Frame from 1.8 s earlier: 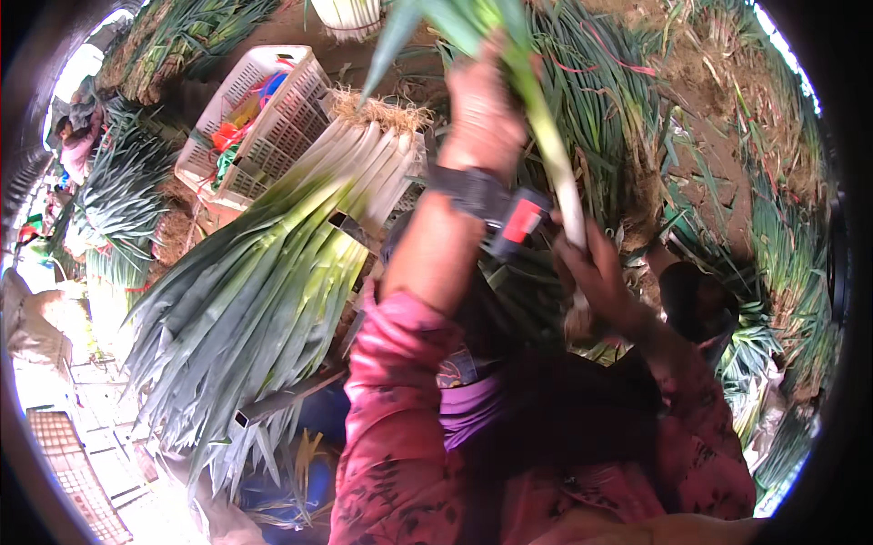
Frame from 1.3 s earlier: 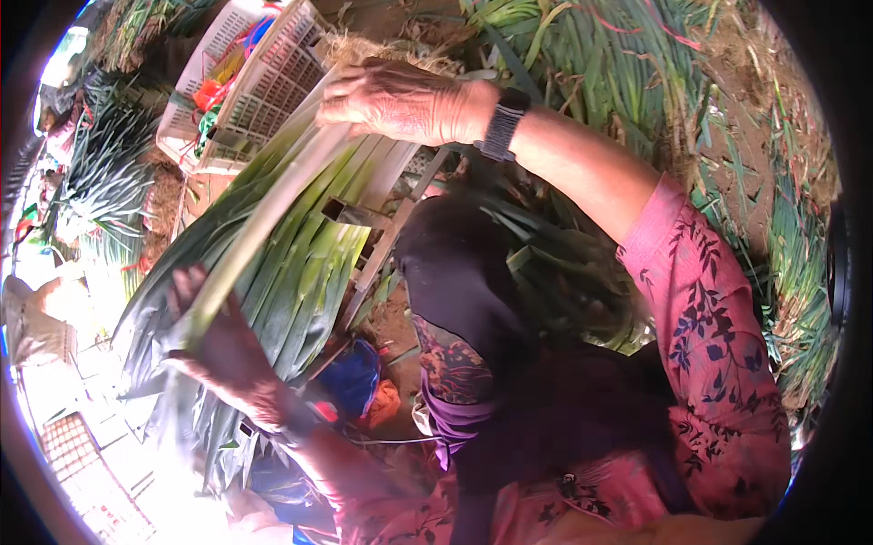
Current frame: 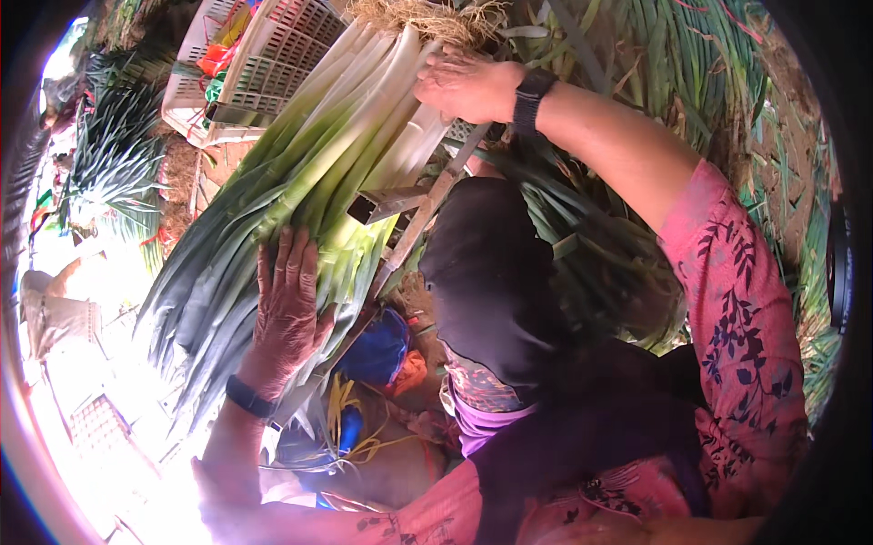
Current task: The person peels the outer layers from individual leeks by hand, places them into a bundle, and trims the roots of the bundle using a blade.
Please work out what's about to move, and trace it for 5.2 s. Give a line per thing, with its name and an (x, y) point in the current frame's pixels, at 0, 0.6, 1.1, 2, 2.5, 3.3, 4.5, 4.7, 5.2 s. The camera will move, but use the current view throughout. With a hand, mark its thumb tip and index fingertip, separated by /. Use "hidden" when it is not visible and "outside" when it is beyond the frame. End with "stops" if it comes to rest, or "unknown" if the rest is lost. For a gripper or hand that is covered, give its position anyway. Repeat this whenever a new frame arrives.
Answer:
thick leek with broad green leaves: hidden hidden hidden (763, 102) (763, 102) (753, 77) (797, 212) hidden (767, 121)
left hand: (329, 307)/(318, 242) (338, 298)/(323, 230) (396, 89)/(410, 56) (336, 116)/(331, 113) (648, 95)/(624, 54) (712, 184)/(700, 169) (745, 186)/(738, 189) (696, 226)/(693, 230) outside
right hand: (453, 111)/(433, 94) (502, 166)/(491, 142) (590, 305)/(589, 294) (613, 277)/(610, 261) (577, 284)/(579, 276) (728, 115)/(735, 122) (665, 274)/(675, 263) (709, 260)/(721, 247) (641, 265)/(655, 242)

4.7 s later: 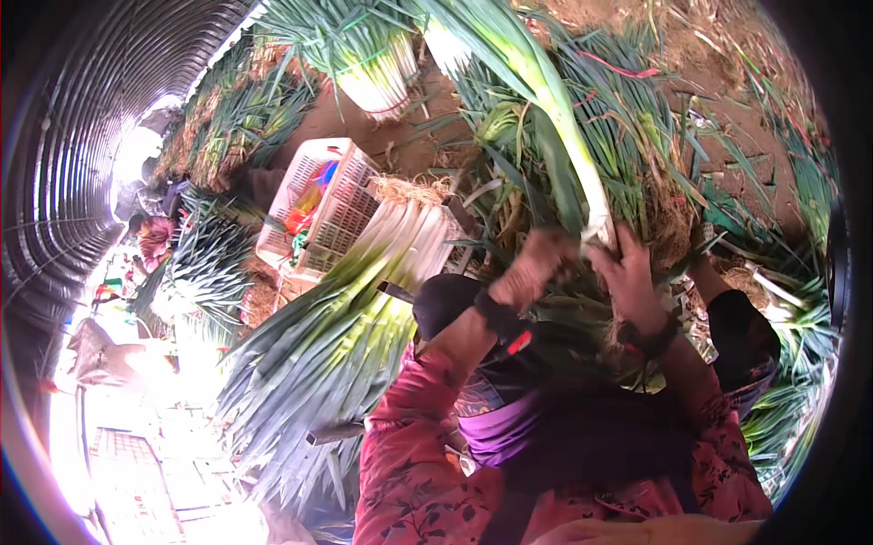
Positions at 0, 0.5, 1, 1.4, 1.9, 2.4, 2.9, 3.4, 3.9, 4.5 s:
thick leek with broad green leaves: (557, 112) (505, 152) (480, 183) (458, 189) (483, 191) (524, 179) (495, 183) (515, 191) (495, 177) (454, 176)
left hand: (580, 241)/(582, 245) (444, 134)/(467, 116) (444, 137)/(487, 128) (414, 150)/(442, 130) (439, 150)/(446, 136) (492, 140)/(497, 130) (464, 148)/(492, 151) (459, 145)/(484, 142) (440, 147)/(455, 134) (392, 147)/(417, 145)
right hand: (586, 250)/(598, 239) (544, 281)/(555, 266) (556, 259)/(544, 236) (576, 311)/(563, 304) (608, 246)/(602, 248) (539, 202)/(543, 185) (573, 274)/(571, 265) (551, 251)/(561, 232) (552, 263)/(557, 256) (589, 287)/(594, 280)

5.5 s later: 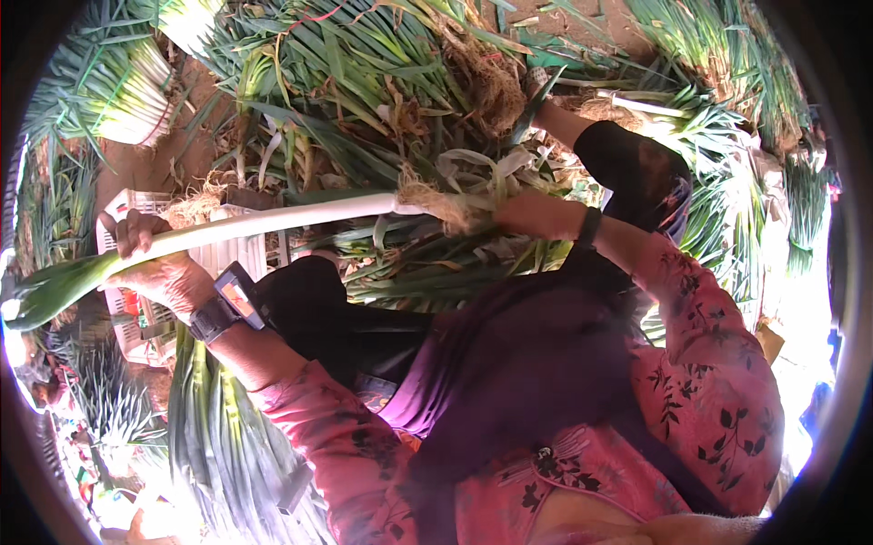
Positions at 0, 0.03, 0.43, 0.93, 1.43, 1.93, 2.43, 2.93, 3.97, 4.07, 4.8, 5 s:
thick leek with broad green leaves: (150, 247) (151, 249) (152, 247) (158, 236) (107, 364) (166, 400) (178, 366) (186, 361) hidden hidden hidden hidden
left hand: (95, 287)/(110, 212) (96, 289)/(108, 216) (102, 280)/(118, 236) (111, 298)/(113, 229) (99, 401)/(97, 371) (214, 465)/(205, 457) (183, 369)/(181, 377) (188, 366)/(190, 365) (191, 362)/(193, 356) (183, 362)/(181, 355) (329, 106)/(332, 105) (321, 116)/(327, 116)
right hand: (488, 232)/(473, 221) (498, 232)/(482, 220) (419, 237)/(413, 220) (458, 142)/(444, 113) (226, 182)/(211, 172) (160, 278)/(157, 278) (184, 227)/(172, 237) (187, 235)/(177, 242) (236, 236)/(225, 229) (308, 227)/(297, 217) (437, 120)/(436, 115) (407, 137)/(405, 123)

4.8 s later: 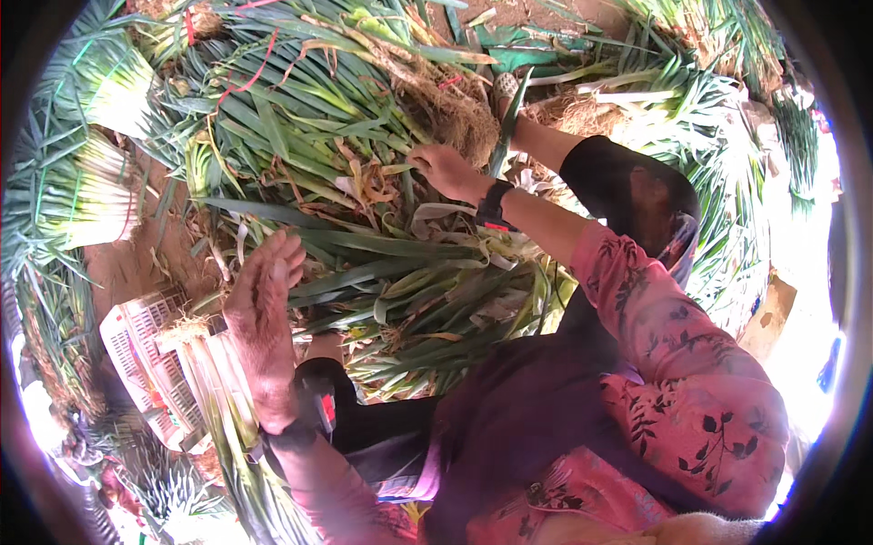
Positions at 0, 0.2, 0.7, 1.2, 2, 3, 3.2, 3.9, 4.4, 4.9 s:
leek with fanned green leaves: hidden hidden hidden (320, 145) (306, 225) (222, 333) (229, 323) (180, 366) (204, 395) (231, 338)
left hand: (275, 266)/(281, 240) (274, 254)/(282, 236) (272, 283)/(276, 261) (274, 297)/(281, 275) (269, 250)/(272, 235) (193, 302)/(185, 275) (196, 308)/(189, 286) (146, 348)/(139, 321) (147, 363)/(166, 286) (172, 348)/(195, 261)
right hand: (411, 169)/(409, 162) (382, 193)/(376, 177) (373, 279)/(370, 273) (430, 172)/(436, 162) (387, 274)/(389, 262) (252, 259)/(251, 266) (286, 224)/(277, 237) (381, 266)/(370, 252) (311, 309)/(306, 311) (341, 239)/(329, 242)

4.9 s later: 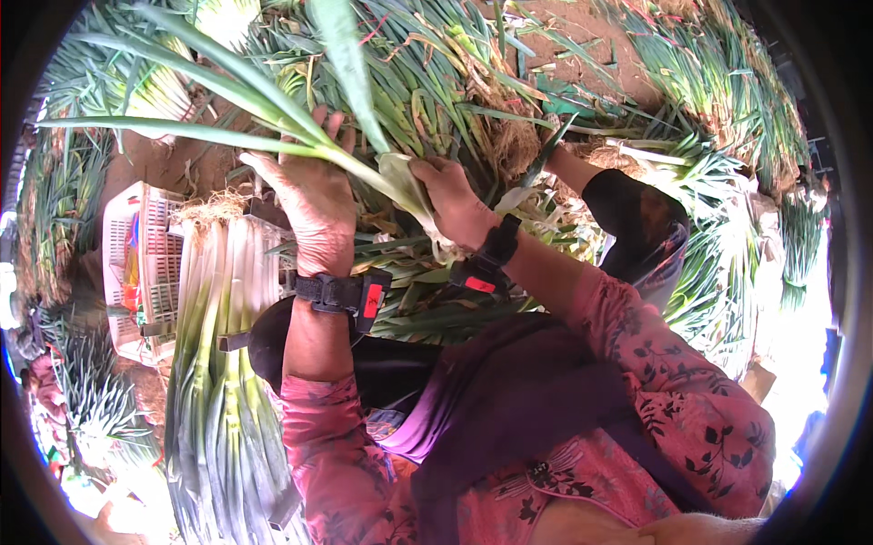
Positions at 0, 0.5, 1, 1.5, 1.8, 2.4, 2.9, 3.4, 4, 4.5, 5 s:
leek with fanned green leaves: (327, 151) (298, 123) (223, 135) (247, 141) (200, 188) (338, 103) (327, 128) (319, 154) (309, 177) (272, 186) (235, 183)
thin leek with green leaves: hidden hidden hidden hidden hidden hidden (421, 124) (373, 168) (357, 161) (338, 175) (322, 159)
left hand: (246, 156)/(300, 114) (267, 116)/(322, 116) (213, 140)/(258, 142) (191, 155)/(225, 154) (161, 182)/(192, 171) (302, 129)/(322, 138) (315, 143)/(335, 153) (335, 131)/(343, 143) (340, 145)/(337, 145) (301, 144)/(288, 150) (262, 148)/(272, 158)
right hand: (411, 163)/(399, 164) (452, 173)/(451, 164) (531, 229)/(529, 219) (410, 233)/(405, 208) (495, 205)/(496, 203) (462, 161)/(465, 157) (433, 157)/(430, 166) (438, 243)/(440, 213) (396, 205)/(394, 190) (424, 227)/(421, 220) (456, 193)/(451, 186)

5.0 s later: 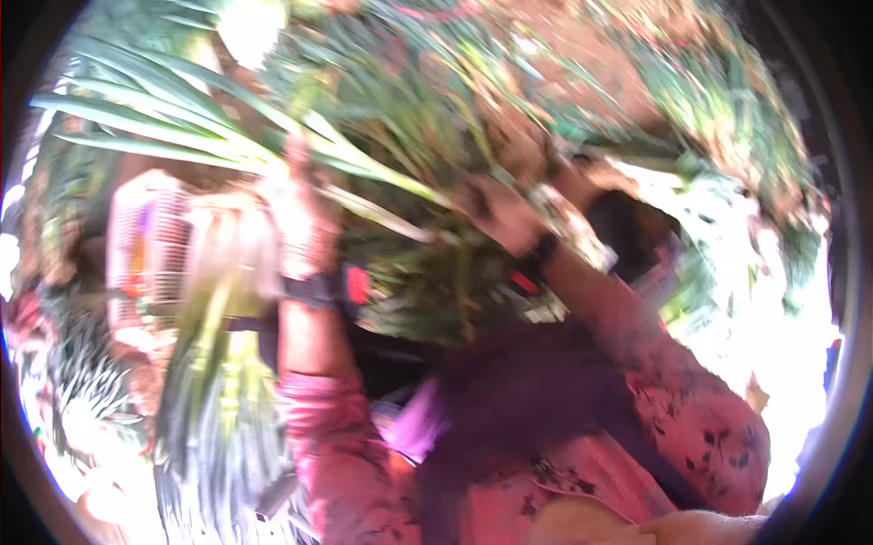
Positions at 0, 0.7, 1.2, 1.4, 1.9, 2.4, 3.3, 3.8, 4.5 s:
leek with fanned green leaves: (273, 163) (292, 172) (342, 159) (348, 156) (288, 145) (279, 147) (284, 146) (320, 146) (297, 141)
thin leek with green leaves: (348, 157) (334, 150) (360, 136) (367, 134) (300, 117) (314, 129) (318, 128) (338, 134) (329, 121)
left hand: (296, 140)/(303, 151) (311, 144)/(310, 159) (380, 152)/(383, 148) (389, 153)/(392, 153) (327, 123)/(337, 121) (306, 120)/(314, 109) (318, 109)/(308, 113) (353, 125)/(344, 119) (330, 116)/(326, 121)
right hand: (466, 199)/(462, 192) (434, 206)/(436, 188) (418, 224)/(428, 216) (426, 233)/(435, 223) (412, 175)/(405, 161) (389, 173)/(393, 160) (395, 155)/(393, 157) (406, 178)/(415, 168) (438, 180)/(445, 170)

